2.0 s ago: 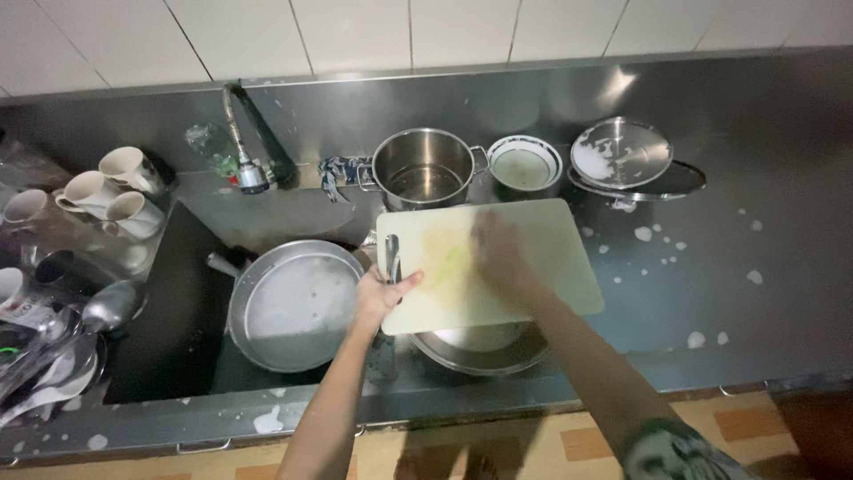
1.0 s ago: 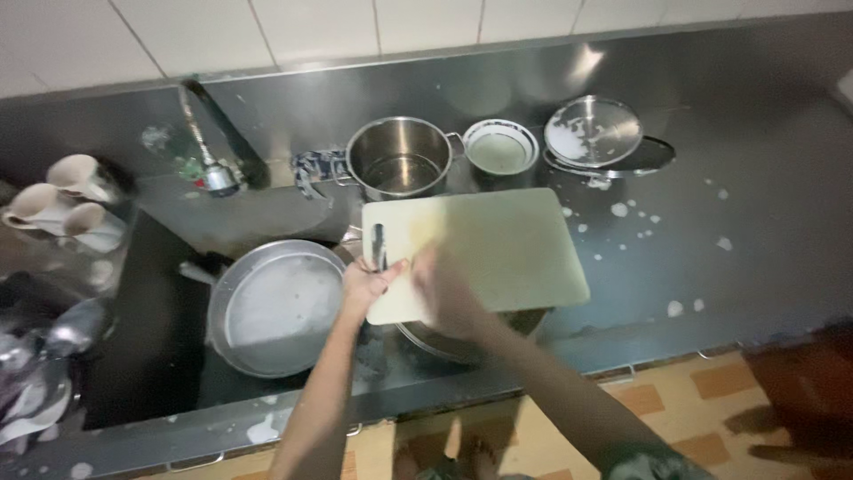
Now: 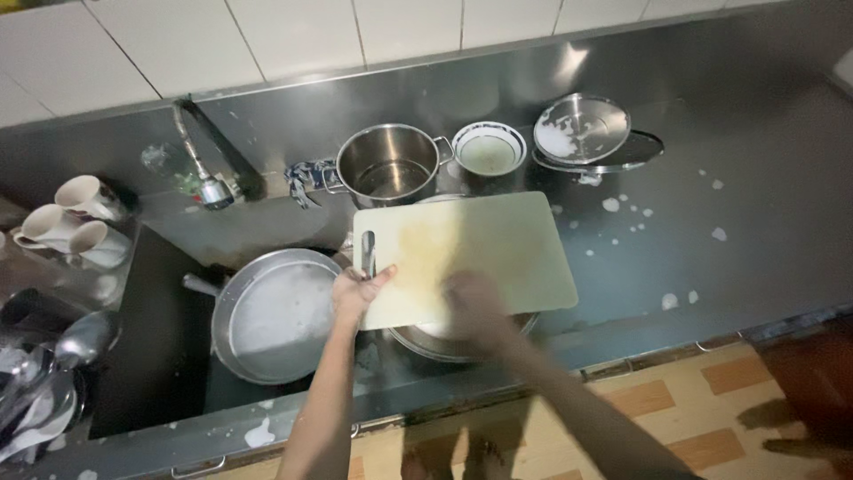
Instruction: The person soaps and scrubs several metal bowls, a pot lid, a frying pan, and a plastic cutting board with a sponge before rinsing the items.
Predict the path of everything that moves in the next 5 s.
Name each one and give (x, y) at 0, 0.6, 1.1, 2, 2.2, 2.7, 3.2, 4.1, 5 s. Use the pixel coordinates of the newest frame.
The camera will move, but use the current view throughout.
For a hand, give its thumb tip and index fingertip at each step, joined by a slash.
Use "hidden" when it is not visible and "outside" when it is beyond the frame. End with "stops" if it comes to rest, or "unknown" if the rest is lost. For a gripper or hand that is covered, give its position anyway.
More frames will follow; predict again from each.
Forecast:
steel wool scrubber: hidden hidden hidden (403, 252) (439, 232) hidden hidden (396, 242) (455, 229)
left hand: (392, 272)/(368, 281) (352, 268)/(367, 277) (357, 269)/(363, 281) (354, 272)/(363, 286) (360, 267)/(369, 276) (381, 307)/(380, 310) (366, 297)/(374, 303) (357, 276)/(361, 292) (458, 266)/(450, 236)
right hand: (447, 308)/(455, 300) (383, 267)/(380, 258) (348, 241)/(345, 239) (409, 253)/(410, 244) (440, 230)/(440, 221) (344, 268)/(341, 264) (377, 240)/(369, 240) (391, 252)/(392, 241) (448, 228)/(452, 222)

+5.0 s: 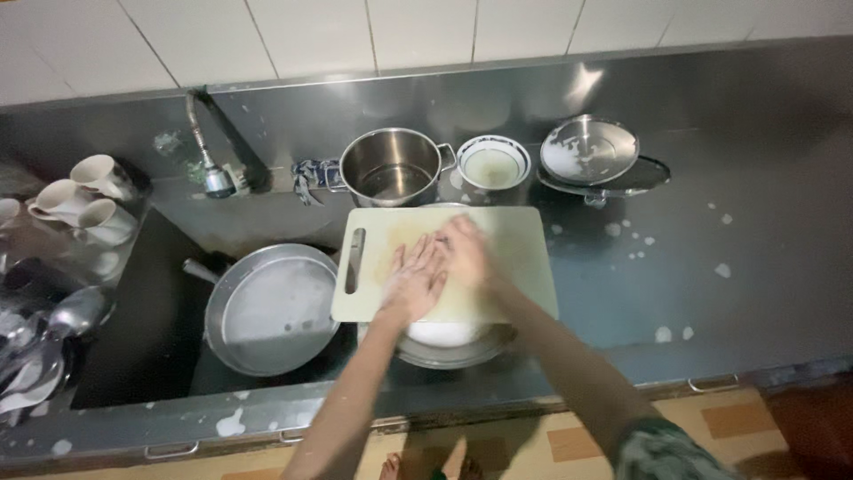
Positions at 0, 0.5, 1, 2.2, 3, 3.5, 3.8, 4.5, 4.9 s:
pale plastic cutting board: (445, 263) (433, 261) (433, 262) (432, 266) (417, 266) (436, 270) (432, 268) (444, 269) (443, 269)
steel wool scrubber: (444, 239) hidden hidden (498, 288) (438, 282) (400, 279) (410, 265) (433, 234) (445, 218)
left hand: (443, 275)/(439, 245) (448, 260)/(425, 227) (463, 257)/(457, 225) (469, 253)/(457, 221) (336, 273)/(308, 285) (351, 274)/(344, 286) (327, 272)/(336, 269) (339, 274)/(348, 287) (333, 274)/(337, 274)
right hand: (437, 237)/(442, 231) (489, 229)/(496, 228) (486, 253)/(485, 246) (495, 293)/(495, 286) (396, 302)/(393, 301) (406, 270)/(405, 263) (425, 255)/(433, 243) (365, 259)/(357, 248) (426, 229)/(433, 213)

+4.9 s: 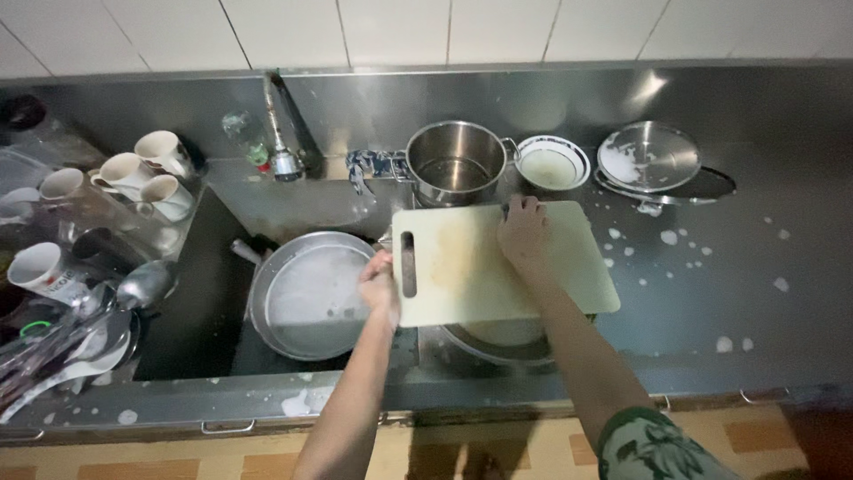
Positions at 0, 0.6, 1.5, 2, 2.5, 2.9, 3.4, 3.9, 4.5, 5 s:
pale plastic cutting board: (503, 261) (500, 261) (504, 261) (527, 233) (501, 268) (476, 280) (499, 265) (511, 266) (514, 267) (512, 277)
steel wool scrubber: (510, 211) (491, 264) (533, 271) (635, 244) (576, 232) (518, 261) (473, 273) hidden hidden hidden
left hand: (390, 259)/(393, 260) (469, 272)/(457, 239) (501, 306)/(512, 267) (497, 224)/(495, 221) (485, 182)/(461, 193) (461, 213)/(445, 222) (409, 237)/(393, 262) (417, 241)/(404, 254) (415, 243)/(409, 261) (412, 276)/(404, 283)
right hand: (491, 221)/(498, 205) (490, 273)/(490, 262) (525, 274)/(526, 260) (623, 244)/(628, 229) (568, 238)/(571, 221) (514, 276)/(507, 255) (476, 270)/(476, 257) (464, 265)/(463, 258) (532, 237)/(529, 230) (452, 254)/(446, 246)

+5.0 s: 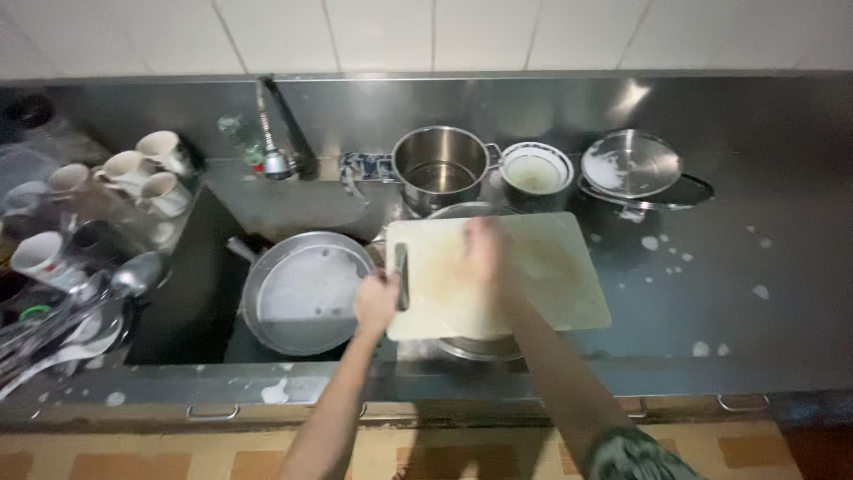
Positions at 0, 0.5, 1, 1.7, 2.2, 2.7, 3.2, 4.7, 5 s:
pale plastic cutting board: (494, 275) (495, 265) (486, 245) (479, 249) (485, 251) (490, 249) (482, 251) (448, 217) (483, 240)
steel wool scrubber: hidden hidden (559, 257) (552, 258) (551, 189) (592, 233) (551, 284) hidden (504, 310)
green and yellow sponge: hidden hidden hidden hidden hidden hidden hidden (492, 306) (501, 258)
left hand: (396, 271)/(390, 278) (393, 261)/(393, 275) (393, 243)/(390, 262) (527, 278)/(533, 252) (524, 275)/(531, 249) (528, 274)/(538, 251) (497, 253)/(480, 228) (371, 231)/(368, 219) (403, 251)/(409, 245)
right hand: (434, 250)/(429, 242) (454, 207)/(454, 211) (525, 263)/(530, 255) (540, 264)/(538, 254) (542, 195)/(542, 189) (578, 237)/(578, 229) (539, 290)/(538, 278) (487, 289)/(486, 280) (495, 242)/(494, 226)

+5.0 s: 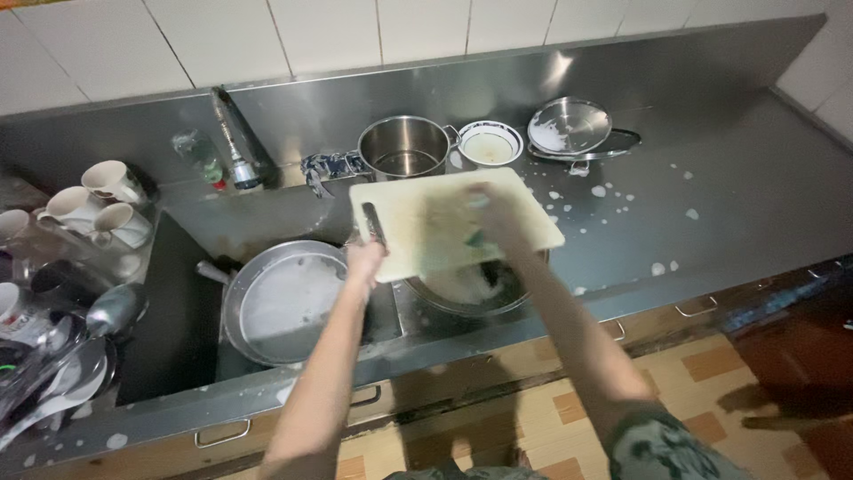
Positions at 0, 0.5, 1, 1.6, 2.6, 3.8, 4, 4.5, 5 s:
pale plastic cutting board: (454, 223) (477, 235) (472, 235) (463, 227) (461, 229) (452, 233) stops
green and yellow sponge: (477, 229) (482, 231) (482, 207) (436, 239) (477, 231) (498, 178) (493, 188) (481, 217) hidden
left hand: (381, 246)/(385, 240) (409, 249)/(377, 245) (448, 247)/(426, 221) (435, 245)/(414, 215) (438, 237)/(424, 212) (476, 238)/(464, 210) (468, 236)/(452, 222) (467, 233)/(445, 207) (472, 235)/(455, 205)
right hand: (468, 219)/(464, 205) (457, 242)/(457, 236) (480, 215)/(478, 192) (432, 240)/(435, 238) (472, 231)/(466, 214) (485, 186)/(488, 173) (449, 212)/(434, 198) (474, 218)/(475, 219) (464, 193)/(461, 178)

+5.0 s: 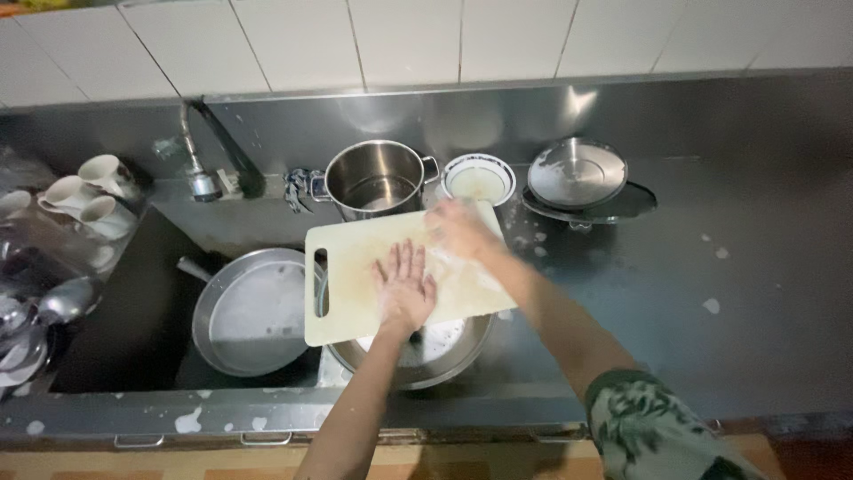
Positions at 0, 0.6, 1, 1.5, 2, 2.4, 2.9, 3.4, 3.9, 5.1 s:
pale plastic cutting board: (411, 272) (409, 269) (424, 264) (429, 265) (429, 268) (430, 267) (426, 264) (416, 270) (413, 272) (386, 228)
green and yellow sponge: hidden hidden hidden (356, 300) (357, 293) (357, 287) (381, 281) (405, 275) (429, 269) (413, 161)
left hand: (429, 279)/(419, 244) (412, 276)/(404, 250) (330, 285)/(319, 292) (335, 285)/(334, 297) (336, 287)/(336, 296) (326, 284)/(331, 285) (328, 285)/(329, 297) (333, 294)/(326, 264) (387, 344)/(382, 275) (286, 217)/(302, 242)
right hand: (433, 230)/(434, 213) (451, 261)/(446, 247) (364, 285)/(364, 285) (359, 299)/(358, 297) (383, 278)/(387, 264) (358, 285)/(357, 273) (333, 248)/(327, 227) (368, 286)/(353, 268) (418, 295)/(407, 266) (405, 180)/(398, 159)

